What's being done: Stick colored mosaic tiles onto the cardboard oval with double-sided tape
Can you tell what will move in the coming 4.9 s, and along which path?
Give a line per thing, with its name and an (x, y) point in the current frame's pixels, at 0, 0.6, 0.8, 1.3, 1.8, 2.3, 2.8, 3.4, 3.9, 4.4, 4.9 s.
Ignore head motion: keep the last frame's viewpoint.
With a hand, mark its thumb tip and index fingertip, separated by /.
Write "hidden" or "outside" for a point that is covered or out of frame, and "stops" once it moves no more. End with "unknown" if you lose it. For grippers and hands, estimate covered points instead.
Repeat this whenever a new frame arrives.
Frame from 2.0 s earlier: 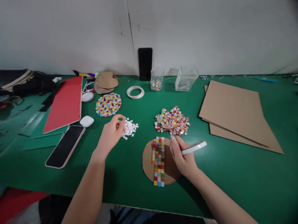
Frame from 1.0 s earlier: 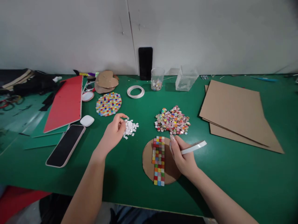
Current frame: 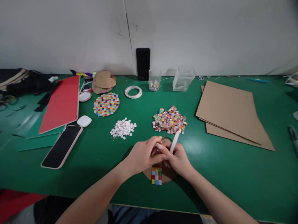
white double-sided tape roll: (175, 142) (179, 142) (177, 142) (140, 116) (130, 112) (129, 114) (127, 116) (136, 121) (156, 140) (156, 135) (156, 136)
left hand: (166, 155)/(161, 145) (149, 135)/(153, 134) (143, 129)/(146, 124) (156, 152)/(161, 148) (154, 151)/(156, 148) (154, 150)/(155, 147) (152, 148)/(157, 142) (145, 138)/(148, 132) (146, 138)/(153, 134) (147, 133)/(151, 134) (147, 134)/(148, 129)
right hand: (159, 145)/(158, 154) (163, 138)/(157, 149) (161, 141)/(156, 142) (127, 128)/(123, 124) (119, 125)/(117, 116) (119, 124)/(117, 116) (115, 130)/(112, 116) (127, 131)/(129, 137) (149, 147)/(150, 151) (160, 140)/(156, 132) (166, 144)/(163, 137)

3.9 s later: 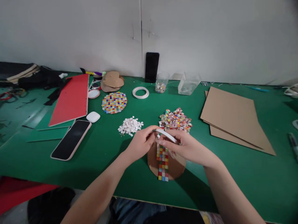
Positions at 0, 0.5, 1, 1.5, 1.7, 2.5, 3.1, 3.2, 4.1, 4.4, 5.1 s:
white double-sided tape roll: (166, 136) (166, 132) (167, 133) (171, 130) (167, 135) (162, 137) (162, 138) (163, 138) (160, 140) (168, 149) (188, 132)
left hand: (155, 134)/(161, 131) (157, 130)/(159, 131) (156, 130)/(156, 127) (149, 123)/(146, 127) (150, 124)/(149, 126) (156, 128)/(158, 134) (158, 132)/(158, 136) (158, 132)/(158, 136) (158, 130)/(155, 117) (163, 137)/(158, 121) (163, 132)/(162, 126)
right hand: (161, 141)/(161, 146) (170, 136)/(167, 129) (178, 139)/(176, 132) (178, 137)/(175, 121) (172, 142)/(169, 123) (164, 143)/(162, 125) (164, 143)/(161, 126) (164, 143)/(161, 126) (161, 144)/(159, 132) (172, 150)/(168, 133) (197, 125)/(195, 129)

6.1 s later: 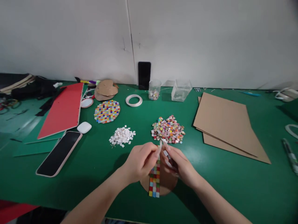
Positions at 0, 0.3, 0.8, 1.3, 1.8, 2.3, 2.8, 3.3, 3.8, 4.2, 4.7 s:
white double-sided tape roll: (166, 152) (167, 150) (172, 147) (169, 146) (168, 146) (169, 147) (168, 147) (166, 149) (166, 157) stops
left hand: (157, 152)/(157, 158) (161, 159)/(162, 163) (159, 157)/(160, 162) (159, 159)/(160, 162) (161, 159)/(160, 164) (157, 160)/(158, 164) (158, 161)/(159, 164) (157, 162)/(157, 166) (161, 166)/(158, 168) (163, 168)/(159, 169) (160, 164)/(157, 168)
right hand: (164, 145)/(167, 161) (164, 146)/(167, 160) (163, 146)/(166, 161) (163, 147)/(166, 162) (163, 148)/(168, 163) (162, 150)/(165, 165) (162, 149)/(165, 165) (162, 150)/(166, 165) (163, 153)/(168, 166) (163, 152)/(169, 167) (162, 150)/(169, 166)

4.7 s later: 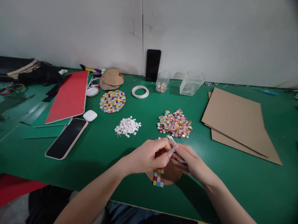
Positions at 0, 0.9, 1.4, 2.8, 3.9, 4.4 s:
white double-sided tape roll: (174, 148) (173, 147) (173, 147) (173, 144) (175, 139) (173, 142)
right hand: (171, 142)/(178, 157) (169, 144)/(171, 155) (170, 142)/(176, 156) (168, 142)/(175, 157) (168, 142)/(170, 156) (169, 142)/(172, 157)

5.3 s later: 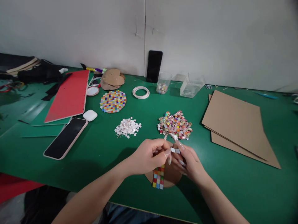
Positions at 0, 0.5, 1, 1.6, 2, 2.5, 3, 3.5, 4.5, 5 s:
white double-sided tape roll: (172, 145) (172, 144) (174, 144) (176, 144) (179, 140) (178, 140) (178, 141) (173, 146) (179, 146) (177, 145)
blue mosaic tile: (177, 151) (182, 151) (182, 153) (176, 149) (169, 148) (168, 148) (169, 148) (166, 158) (154, 166) (153, 166)
small white tape backing piece: (173, 150) (174, 151) (164, 137) (148, 125) hidden hidden hidden hidden hidden hidden
left hand: (165, 155)/(167, 159) (171, 155)/(170, 162) (162, 138)/(162, 145) (148, 126)/(149, 131) (136, 125)/(135, 127) (132, 116)/(127, 127) (136, 120)/(132, 130) (164, 152)/(163, 163) (154, 163)/(152, 171) (153, 163)/(152, 169)
right hand: (176, 143)/(181, 161) (181, 142)/(183, 162) (183, 144)/(184, 164) (182, 143)/(181, 162) (179, 141)/(175, 161) (175, 143)/(174, 162) (181, 144)/(172, 160) (178, 152)/(176, 173) (164, 148)/(164, 159) (162, 148)/(159, 153)

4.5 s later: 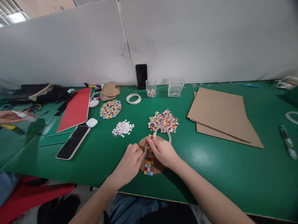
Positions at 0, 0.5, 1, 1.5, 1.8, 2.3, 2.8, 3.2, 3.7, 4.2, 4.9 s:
white double-sided tape roll: (163, 137) (163, 138) (163, 138) (163, 138) (163, 139) (163, 139) (162, 139) (162, 139) (171, 129) (162, 133) (173, 128)
left hand: (143, 153)/(143, 162) (144, 154)/(144, 161) (142, 156)/(144, 161) (138, 153)/(137, 161) (139, 154)/(139, 160) (141, 154)/(141, 158) (140, 153)/(141, 158) (140, 152)/(141, 158) (149, 131)/(150, 126) (148, 129)/(148, 127) (147, 128)/(148, 125)
right hand: (149, 139)/(152, 150) (149, 141)/(149, 146) (149, 141)/(149, 148) (150, 141)/(151, 149) (148, 143)/(151, 149) (147, 143)/(150, 149) (147, 144)/(150, 149) (147, 145)/(149, 150) (157, 135)/(159, 145) (150, 140)/(154, 148) (161, 133)/(164, 143)

